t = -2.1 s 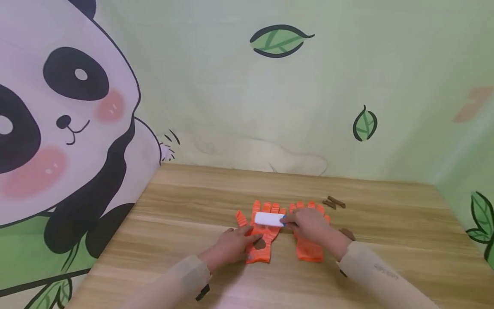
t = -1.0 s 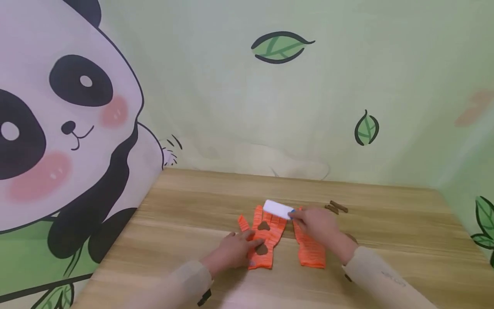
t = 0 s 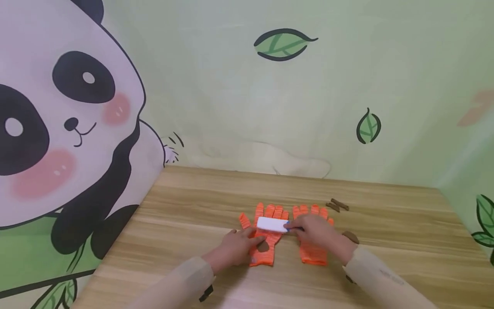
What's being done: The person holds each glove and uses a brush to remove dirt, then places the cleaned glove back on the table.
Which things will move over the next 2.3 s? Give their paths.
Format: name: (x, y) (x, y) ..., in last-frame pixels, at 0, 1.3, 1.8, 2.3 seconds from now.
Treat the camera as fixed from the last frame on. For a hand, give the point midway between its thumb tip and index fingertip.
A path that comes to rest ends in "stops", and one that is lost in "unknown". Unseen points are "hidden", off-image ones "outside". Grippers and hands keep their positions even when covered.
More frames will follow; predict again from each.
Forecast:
white brush with blue handle: (279, 226) (285, 209) (280, 208) (275, 223)
right hand: (281, 223) (284, 212) (282, 210) (280, 219)

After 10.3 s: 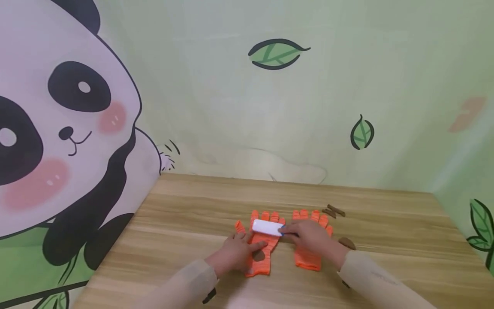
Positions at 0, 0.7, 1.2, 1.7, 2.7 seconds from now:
white brush with blue handle: hidden (289, 205) (277, 219) (281, 197) (266, 204)

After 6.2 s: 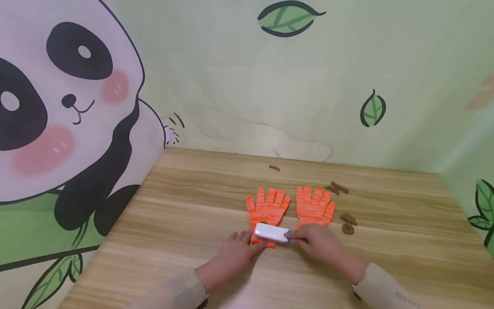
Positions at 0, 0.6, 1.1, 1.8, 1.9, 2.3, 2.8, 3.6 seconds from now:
white brush with blue handle: (279, 234) (280, 235) (276, 233) (296, 226) (287, 226) (287, 230) (288, 223) hidden
right hand: (282, 232) (287, 230) (283, 232) (295, 228) (290, 227) stops

